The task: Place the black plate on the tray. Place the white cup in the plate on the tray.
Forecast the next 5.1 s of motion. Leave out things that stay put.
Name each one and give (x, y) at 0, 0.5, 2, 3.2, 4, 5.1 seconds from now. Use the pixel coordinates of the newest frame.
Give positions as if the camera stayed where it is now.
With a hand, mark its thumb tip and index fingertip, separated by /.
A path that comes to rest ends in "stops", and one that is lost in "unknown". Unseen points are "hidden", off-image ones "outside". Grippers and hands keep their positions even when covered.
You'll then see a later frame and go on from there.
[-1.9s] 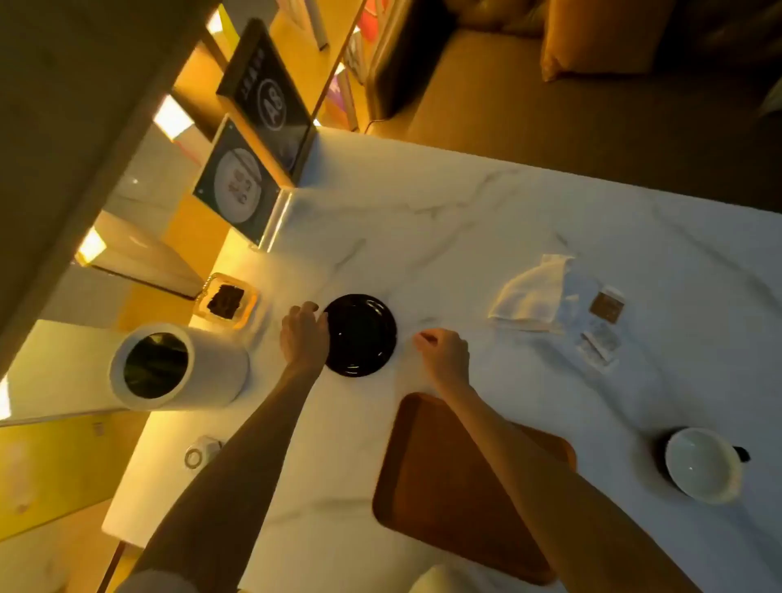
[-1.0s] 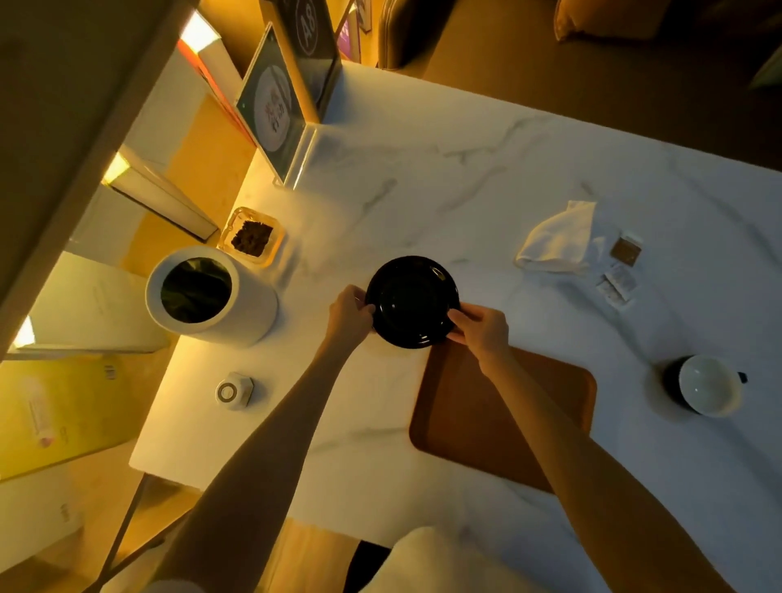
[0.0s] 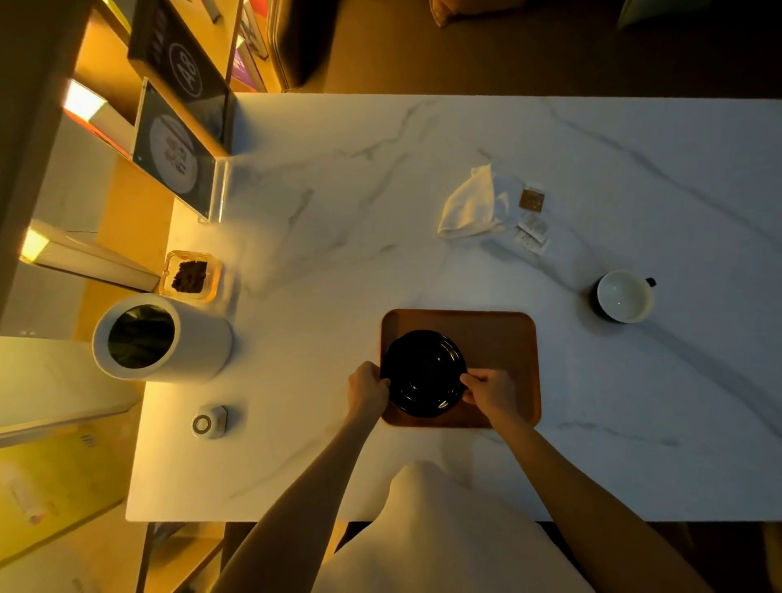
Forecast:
black plate: (423, 373) (423, 370) (434, 345) stops
white cup with black outside: (623, 297) (623, 297) (623, 298) (432, 377) (425, 374) (426, 373)
left hand: (383, 380)/(382, 377) (382, 380)/(382, 375) (614, 284)/(606, 268) (417, 387)/(408, 359) stops
right hand: (463, 378)/(465, 373) (462, 376)/(463, 371) (647, 306)/(644, 294) (460, 370)/(454, 353) (448, 369)/(445, 357) (452, 361)/(444, 352)

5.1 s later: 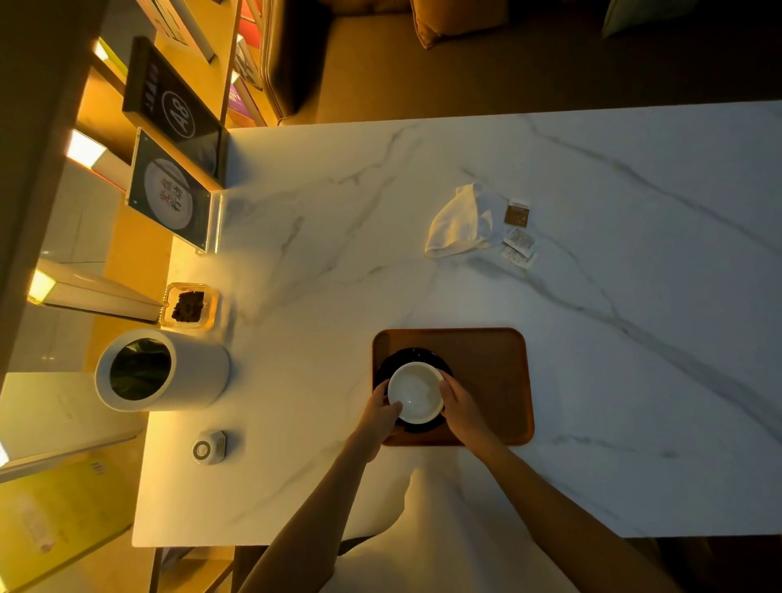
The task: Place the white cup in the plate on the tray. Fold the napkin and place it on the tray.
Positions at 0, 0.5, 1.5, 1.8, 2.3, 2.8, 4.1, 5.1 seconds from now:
white napkin: (458, 224) (458, 224) (458, 224) (461, 216) (474, 208) (461, 190) outside outside
left hand: (404, 404)/(393, 382) (399, 393)/(390, 388) (468, 231)/(456, 232) (472, 237)/(460, 232) (486, 237)/(477, 232) (494, 70)/(500, 66) unknown
right hand: (439, 381)/(433, 371) (445, 376)/(442, 370) (511, 238)/(507, 243) (492, 232)/(491, 236) (495, 227)/(496, 232) (491, 122)/(491, 81) unknown

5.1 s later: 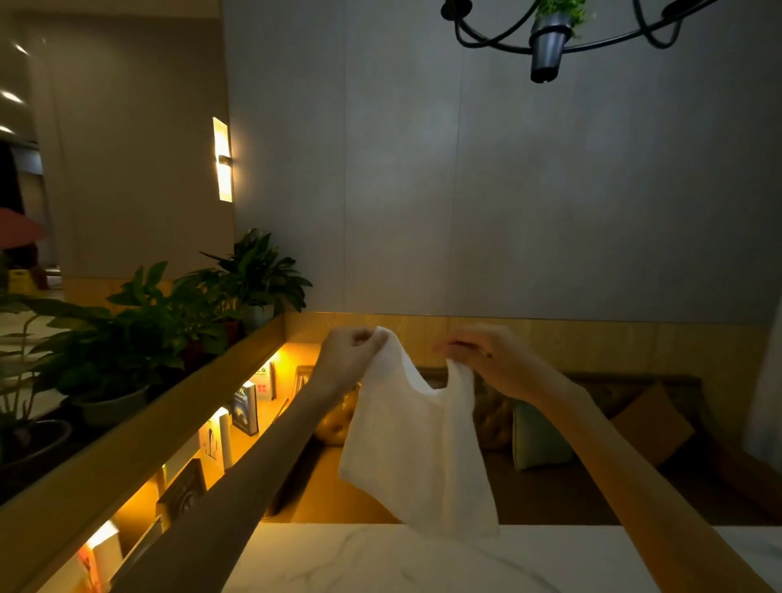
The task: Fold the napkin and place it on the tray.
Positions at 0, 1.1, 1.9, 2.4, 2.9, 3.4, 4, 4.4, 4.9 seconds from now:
white napkin: (418, 446) (442, 414) (431, 417) (427, 442) (477, 408) (459, 385) (435, 411) (421, 387) (419, 406)
left hand: (387, 328)/(392, 337) (412, 318)/(425, 313) (415, 323)/(430, 330) (433, 351)/(439, 336) (427, 453)/(426, 417) (363, 378)/(378, 373) (351, 370)/(343, 372) (336, 339)/(332, 342) (342, 362)/(333, 358)
right hand: (445, 349)/(431, 350) (428, 358)/(418, 352) (426, 321)/(427, 312) (426, 340)/(426, 323) (493, 296)/(501, 291) (528, 314)/(538, 307) (518, 362)/(526, 350) (515, 349)/(525, 331) (504, 367)/(506, 356)

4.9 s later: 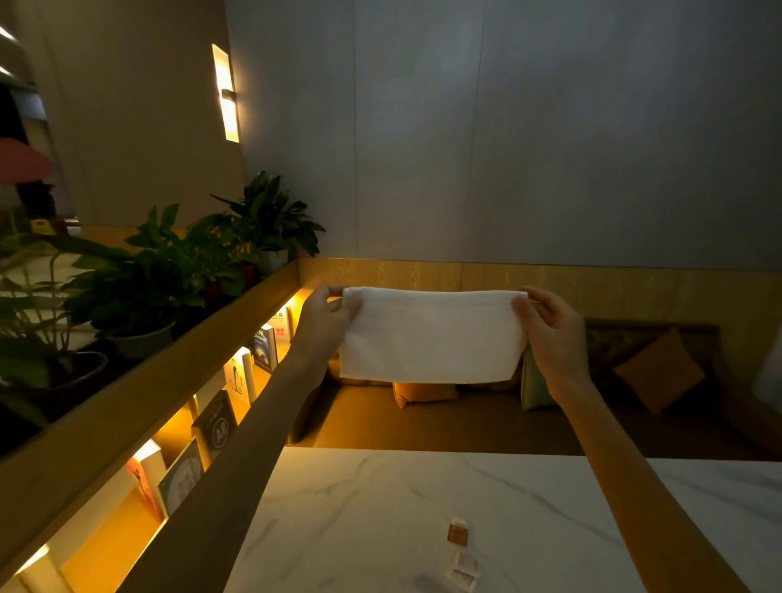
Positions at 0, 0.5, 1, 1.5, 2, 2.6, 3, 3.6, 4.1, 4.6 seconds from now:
white napkin: (433, 335) (433, 346) (420, 374) (430, 363) (467, 345) (445, 335) (438, 334) (427, 376) (425, 426) (449, 440)
left hand: (357, 290)/(348, 288) (423, 310)/(416, 301) (416, 322)/(403, 305) (388, 318)/(393, 311) (443, 389)/(438, 374) (435, 375)/(433, 352) (418, 381)/(412, 361) (389, 365)/(398, 360) (395, 421)/(405, 407) (400, 426)/(427, 435)
right hand: (520, 297)/(523, 287) (440, 315)/(446, 304) (427, 329)/(409, 314) (461, 316)/(452, 323) (495, 295)/(485, 296) (483, 284)/(469, 280) (481, 276)/(464, 273) (453, 325)/(446, 331) (467, 424)/(444, 396) (499, 420)/(497, 429)

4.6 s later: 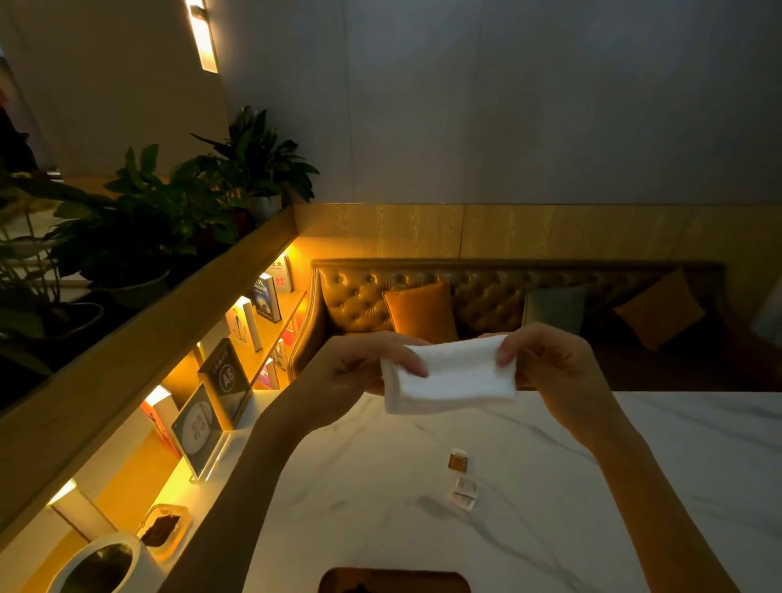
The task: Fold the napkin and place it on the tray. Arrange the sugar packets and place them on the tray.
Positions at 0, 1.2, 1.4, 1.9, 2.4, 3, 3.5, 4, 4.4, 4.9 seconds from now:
white napkin: (450, 373) (443, 540) outside outside outside outside outside outside stops
left hand: (399, 361)/(427, 368) (420, 534)/(408, 541) outside outside outside outside outside (438, 469)/(436, 476) (446, 453)/(445, 458) (460, 449)/(453, 455)
right hand: (502, 354)/(500, 360) (478, 536)/(475, 525) outside outside outside outside outside (485, 482)/(486, 489) (470, 456)/(471, 467) (459, 455)/(458, 457)

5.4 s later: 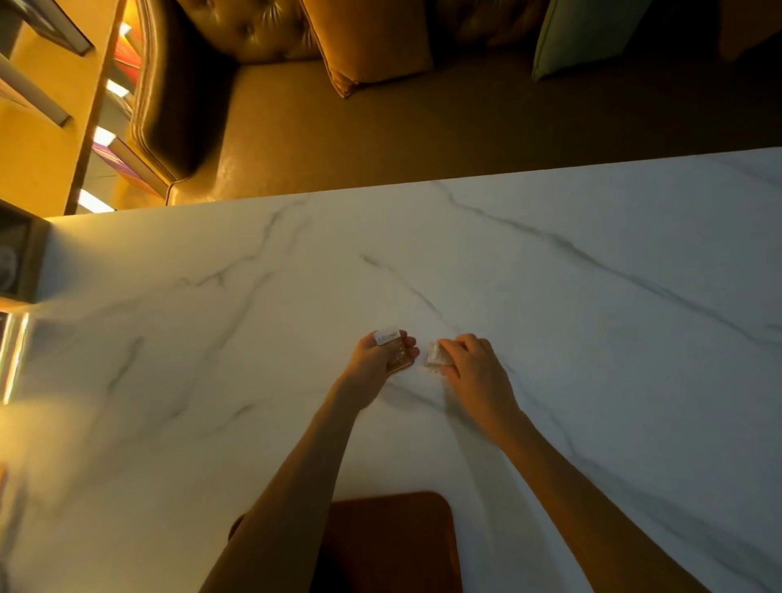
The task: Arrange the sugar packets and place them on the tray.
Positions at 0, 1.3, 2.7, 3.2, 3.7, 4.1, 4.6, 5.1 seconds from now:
brown and white sugar packets: (401, 351) (410, 372) (403, 364) (409, 347) (409, 364) (410, 363) (412, 357) (400, 346)
left hand: (399, 349)/(408, 340) (403, 358)/(415, 359) (409, 378)/(415, 365) (397, 341)/(408, 342) (411, 354)/(422, 359) (384, 339)/(408, 346) (403, 366)/(404, 365) (386, 353)/(388, 336)
right hand: (442, 364)/(444, 344) (432, 325)/(420, 311) (414, 349)/(406, 338) (431, 353)/(431, 346) (430, 341)/(416, 333) (441, 358)/(439, 344) (414, 358)/(413, 328) (413, 350)/(416, 331)

